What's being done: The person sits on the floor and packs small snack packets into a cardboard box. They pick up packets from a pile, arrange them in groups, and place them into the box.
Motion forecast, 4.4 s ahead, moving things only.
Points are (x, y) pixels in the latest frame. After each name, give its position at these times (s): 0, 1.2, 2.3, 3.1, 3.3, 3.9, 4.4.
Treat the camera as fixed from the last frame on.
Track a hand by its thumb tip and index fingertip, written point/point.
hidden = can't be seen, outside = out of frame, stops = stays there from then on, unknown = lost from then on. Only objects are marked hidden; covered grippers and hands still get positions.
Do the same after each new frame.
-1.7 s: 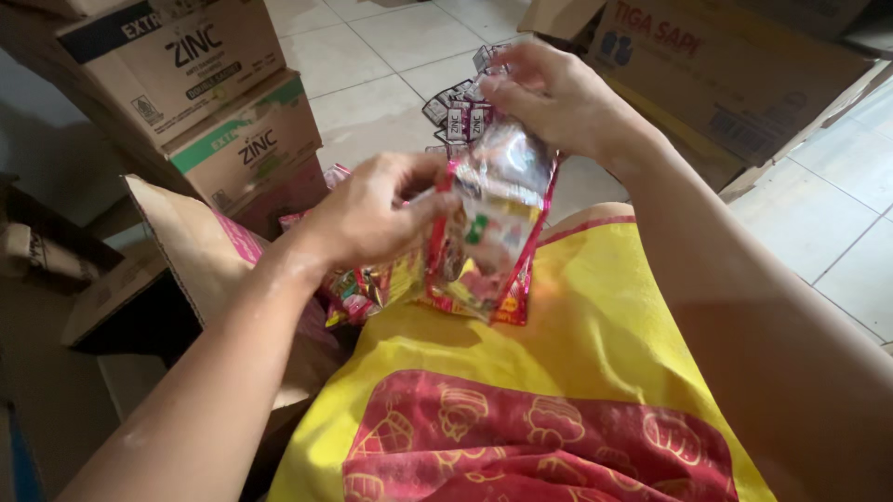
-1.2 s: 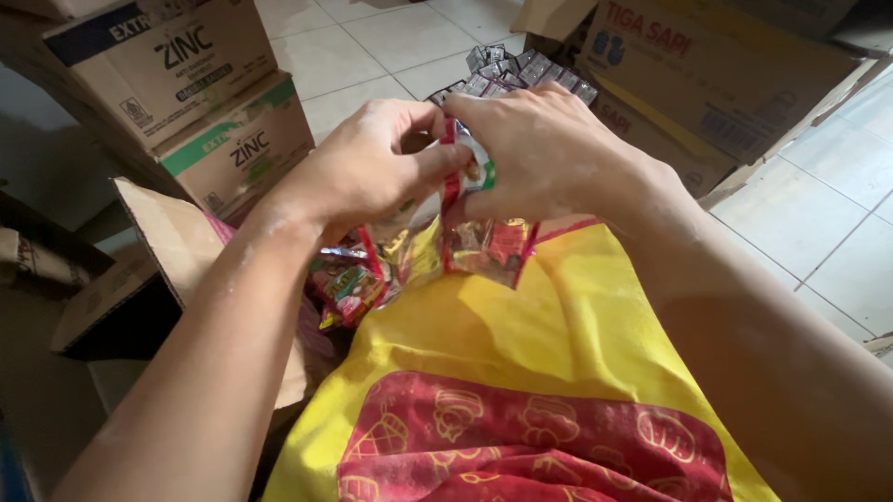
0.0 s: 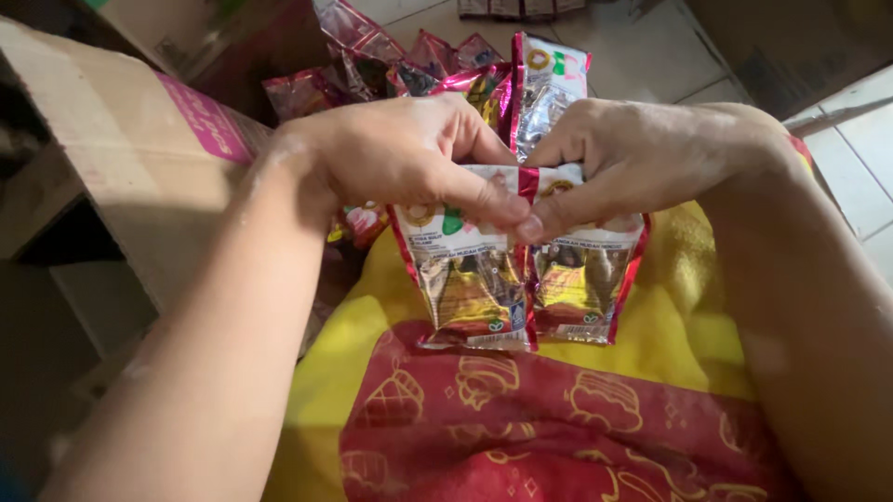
silver and pink sachet strip: (522, 251) (401, 152) (395, 154) (386, 150) (391, 147) (426, 126) (422, 142)
left hand: (511, 223)/(511, 225) (374, 93)/(401, 108) (380, 90)/(406, 108) (379, 132)/(387, 145) (388, 141)/(395, 118) (439, 145)/(402, 141) (461, 142)/(400, 127)
right hand: (526, 242)/(562, 228) (401, 109)/(398, 122) (408, 114)/(401, 122) (421, 127)/(433, 126) (419, 116)/(418, 120) (455, 77)/(441, 59) (435, 113)/(440, 99)

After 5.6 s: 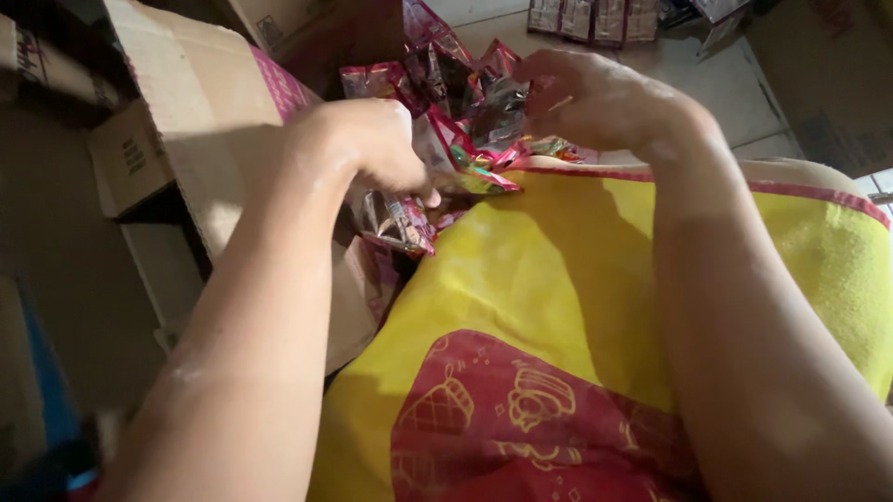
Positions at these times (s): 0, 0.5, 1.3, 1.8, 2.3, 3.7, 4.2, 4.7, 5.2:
silver and pink sachet strip: (426, 181) (428, 193) (449, 188) (449, 188) (449, 188) (449, 188) (449, 188) hidden hidden
green and pink Rinso sachet strip: hidden hidden (520, 84) (496, 93) (519, 77) (525, 112) (528, 90) (518, 121) (535, 116)
left hand: (425, 201)/(388, 177) (423, 166)/(401, 135) (458, 72)/(438, 21) (431, 27)/(396, 9) (521, 52)/(498, 43) (513, 173)/(513, 108) (540, 115)/(519, 98) (517, 137)/(525, 136) (534, 126)/(549, 124)
right hand: (529, 135)/(517, 74) (508, 149)/(555, 134) outside (490, 47)/(505, 13) unknown

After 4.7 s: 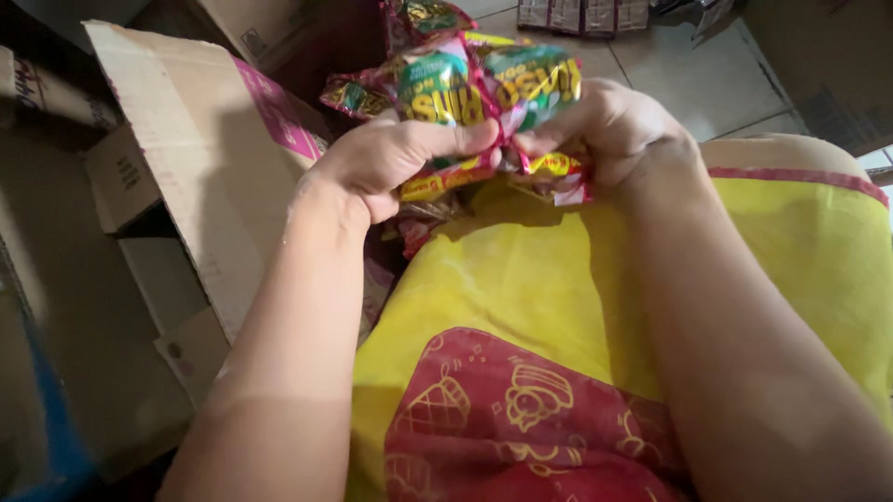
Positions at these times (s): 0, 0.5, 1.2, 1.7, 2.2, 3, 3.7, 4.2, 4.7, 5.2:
green and pink Rinso sachet strip: (491, 114) (506, 108) (501, 145) (507, 160) (509, 154) (525, 160) (537, 188) (529, 177) (527, 165) (534, 179)
left hand: (489, 132)/(500, 129) (504, 119)/(523, 114) (466, 69)/(479, 62) (493, 115)/(496, 107) (459, 83)/(484, 88) (511, 153)/(488, 84) (540, 146)/(551, 139) (518, 115)/(535, 124) (507, 91)/(536, 104) (525, 83)/(533, 88)
right hand: (529, 141)/(504, 117) (533, 113)/(524, 111) (626, 1)/(508, 52) (528, 112)/(502, 82) (531, 122)/(527, 87) (535, 160)/(518, 142) (575, 104)/(523, 141) (549, 106)/(515, 112) (544, 104)/(534, 98) (568, 107)/(535, 108)

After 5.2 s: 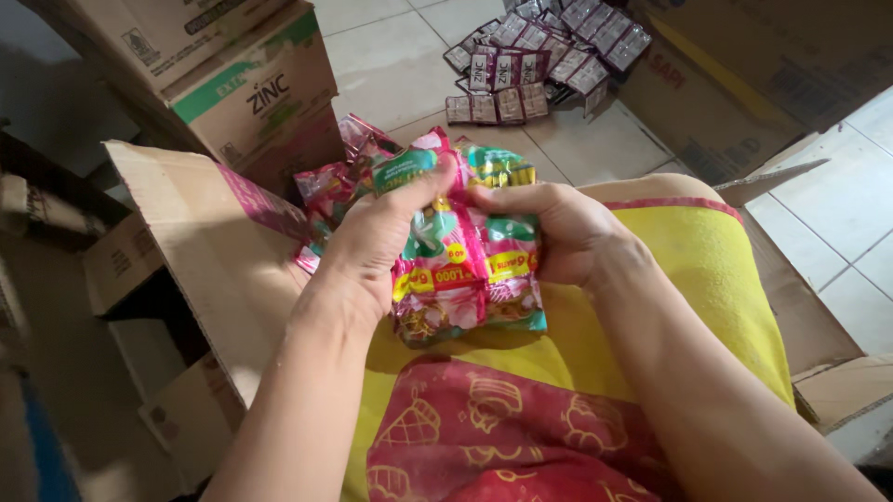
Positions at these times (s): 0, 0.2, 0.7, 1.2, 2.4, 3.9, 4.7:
green and pink Rinso sachet strip: (465, 240) (460, 235) (471, 248) (463, 236) (442, 237) (466, 222) (466, 207)
left hand: (444, 173)/(453, 176) (435, 154)/(444, 158) (464, 184)/(457, 184) (432, 163)/(439, 159) (438, 202)/(430, 177) (462, 188)/(457, 194) (447, 188)/(457, 180)
right hand: (478, 186)/(458, 189) (473, 192)/(459, 181) (490, 186)/(471, 194) (461, 187)/(464, 168) (450, 240)/(450, 243) (483, 219)/(482, 220) (514, 179)/(481, 177)

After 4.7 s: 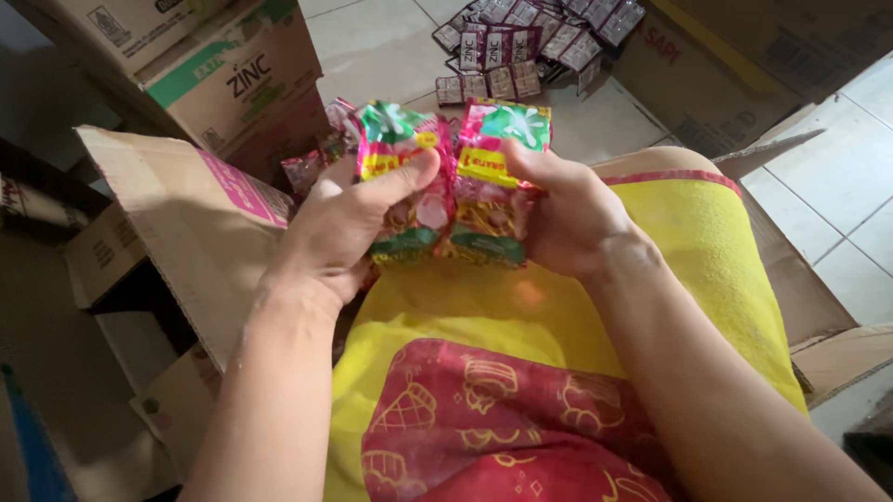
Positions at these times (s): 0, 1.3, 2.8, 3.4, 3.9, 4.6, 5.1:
green and pink Rinso sachet strip: (451, 181) (435, 136) (446, 180) (461, 222) (449, 170) (472, 175) (482, 158)
left hand: (429, 161)/(442, 154) (467, 237)/(434, 183) (408, 136)/(421, 135) (457, 165)/(466, 175) (309, 87)/(359, 85) (463, 167)/(445, 147) (465, 146)/(434, 189)
right hand: (499, 150)/(466, 149) outside/(520, 2) (525, 160)/(499, 147) (494, 156)/(501, 161) (630, 47)/(573, 63) (519, 138)/(473, 141) (487, 150)/(498, 155)

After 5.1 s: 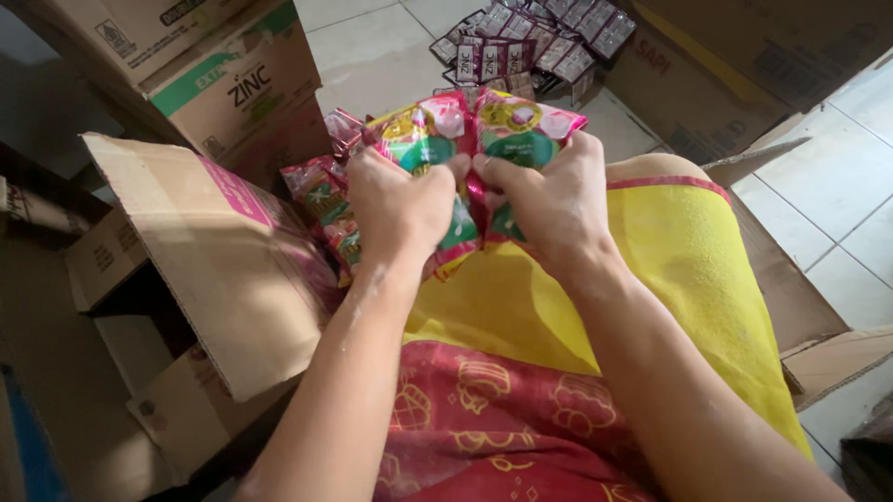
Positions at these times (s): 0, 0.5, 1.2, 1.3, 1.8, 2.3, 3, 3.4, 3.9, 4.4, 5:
green and pink Rinso sachet strip: (472, 167) (480, 169) (470, 167) (452, 162) (457, 143) (459, 139) (460, 94) (453, 67) (464, 52) outside (349, 137)
left hand: (456, 157)/(426, 198) (475, 145)/(471, 148) (412, 114)/(425, 120) (409, 105)/(419, 113) (435, 153)/(436, 116) (438, 143)/(424, 105) (447, 105)/(438, 82) (419, 91)/(434, 91) (471, 99)/(475, 69) (351, 26)/(365, 38) (278, 25)/(285, 47)
right hand: (477, 160)/(488, 165) (497, 138)/(489, 132) (482, 125)/(490, 112) (469, 157)/(477, 132) (480, 170)/(487, 105) (465, 157)/(470, 106) (462, 127)/(456, 72) (450, 89)/(452, 38) (487, 106)/(462, 69) outside (383, 17)/(391, 69)

